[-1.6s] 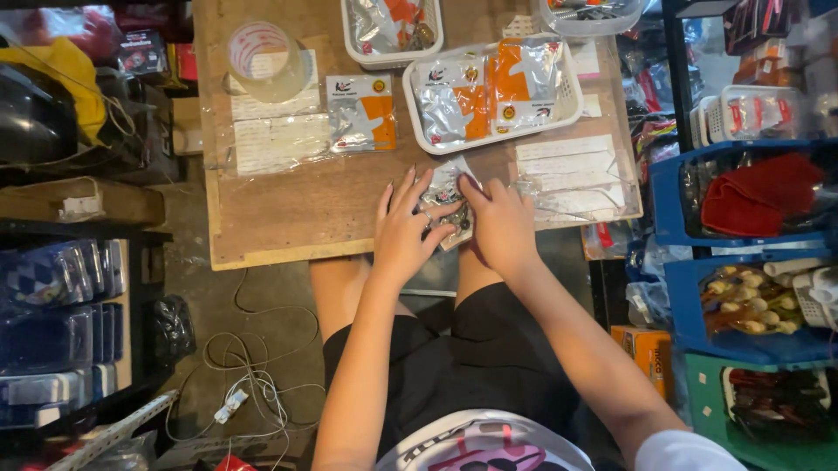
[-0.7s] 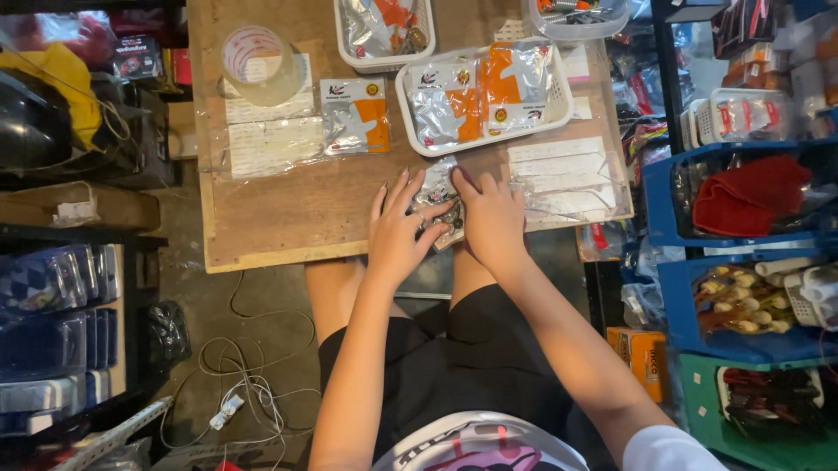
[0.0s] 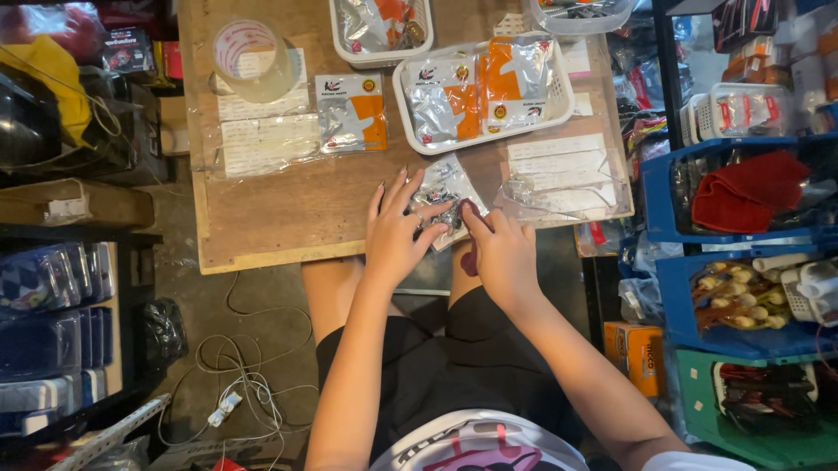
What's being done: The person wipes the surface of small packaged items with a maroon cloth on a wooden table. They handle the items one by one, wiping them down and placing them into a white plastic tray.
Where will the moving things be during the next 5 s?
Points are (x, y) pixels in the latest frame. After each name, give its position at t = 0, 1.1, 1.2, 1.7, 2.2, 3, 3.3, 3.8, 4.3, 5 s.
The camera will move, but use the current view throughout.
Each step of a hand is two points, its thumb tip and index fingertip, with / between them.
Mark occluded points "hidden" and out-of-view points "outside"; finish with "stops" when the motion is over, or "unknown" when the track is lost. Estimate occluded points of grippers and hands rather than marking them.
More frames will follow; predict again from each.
maroon cloth: (469, 256) (456, 167) (519, 211) (470, 256) (471, 256) (471, 255) (470, 256) (471, 256) (469, 190) (520, 237)
right hand: (471, 232)/(460, 208) (468, 190)/(450, 168) (468, 186)/(446, 161) (477, 229)/(462, 200) (470, 246)/(464, 201) (472, 235)/(462, 201) (475, 231)/(461, 202) (477, 230)/(459, 201) (476, 219)/(458, 192) (466, 191)/(446, 162)

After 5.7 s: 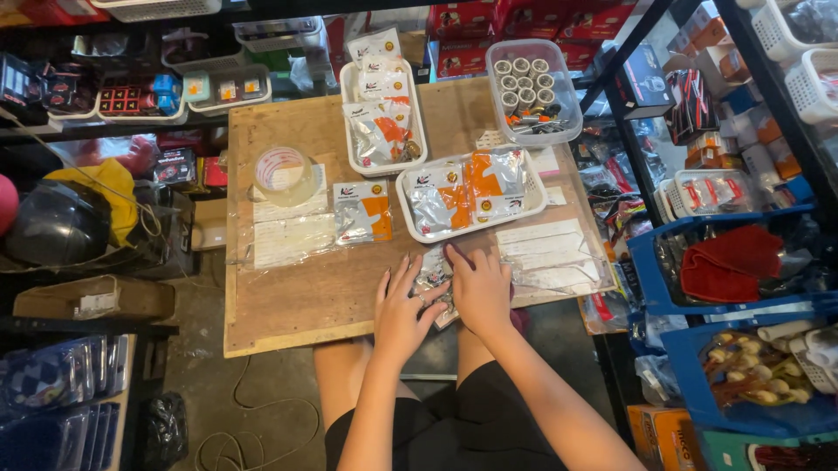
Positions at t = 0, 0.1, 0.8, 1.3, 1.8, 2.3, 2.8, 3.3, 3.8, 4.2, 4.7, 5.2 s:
maroon cloth: (516, 317) (516, 316) (517, 317) (516, 317) (516, 320) (479, 321) (517, 306) (453, 264) (513, 319) (454, 271) stops
right hand: (456, 271)/(445, 250) (456, 271)/(446, 250) (457, 269)/(447, 248) (456, 271)/(446, 249) (456, 273)/(445, 251) (459, 259)/(441, 241) (460, 265)/(442, 247) (458, 286)/(447, 267) (448, 271)/(439, 256) (454, 297)/(444, 274) (455, 294)/(446, 270) (461, 292)/(451, 269)

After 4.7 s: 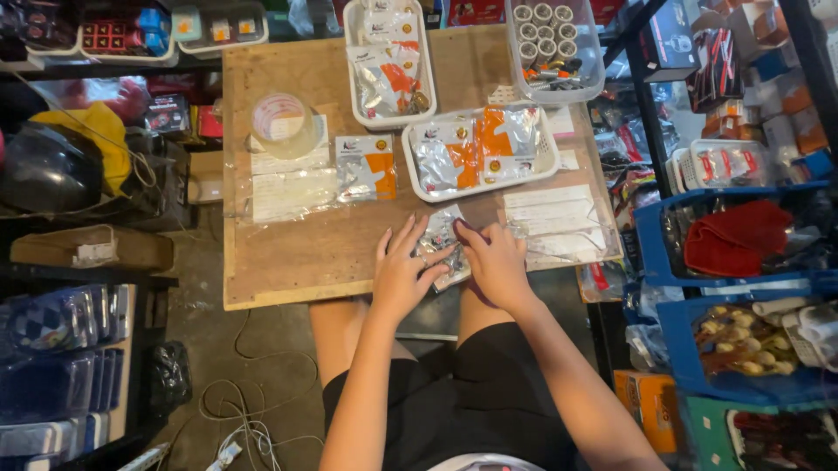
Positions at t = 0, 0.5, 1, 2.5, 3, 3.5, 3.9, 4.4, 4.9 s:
maroon cloth: (462, 228) (468, 225) (467, 222) (482, 287) (483, 283) (484, 283) (482, 208) stops
left hand: (449, 269)/(455, 250) (453, 268)/(459, 249) (454, 265)/(459, 244) (455, 263)/(461, 245) (456, 260)/(461, 241) (458, 261)/(463, 239) (454, 263)/(449, 226) (470, 271)/(449, 220) (473, 271)/(443, 219)
right hand: (466, 252)/(457, 228) (472, 251)/(463, 227) (471, 245)/(462, 222) (472, 221)/(470, 208) (474, 219)/(473, 208) (476, 220)/(475, 210) stops

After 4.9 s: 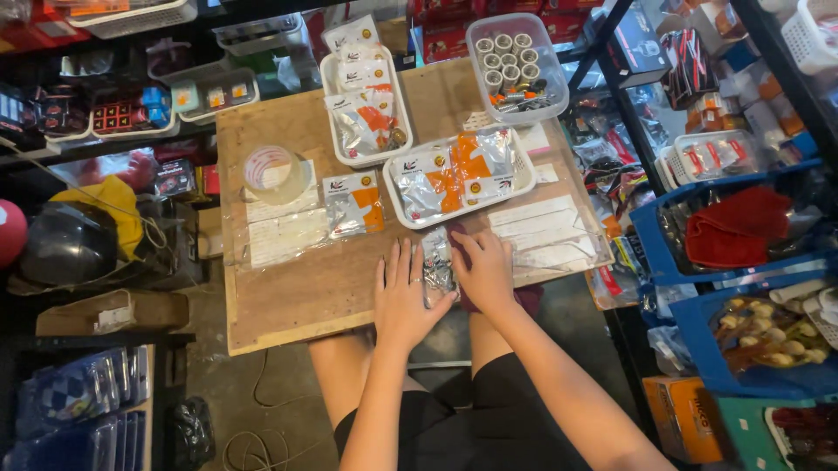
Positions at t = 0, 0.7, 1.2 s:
right hand: (453, 251)/(452, 237) (454, 270)/(448, 254) (452, 260)/(446, 239)

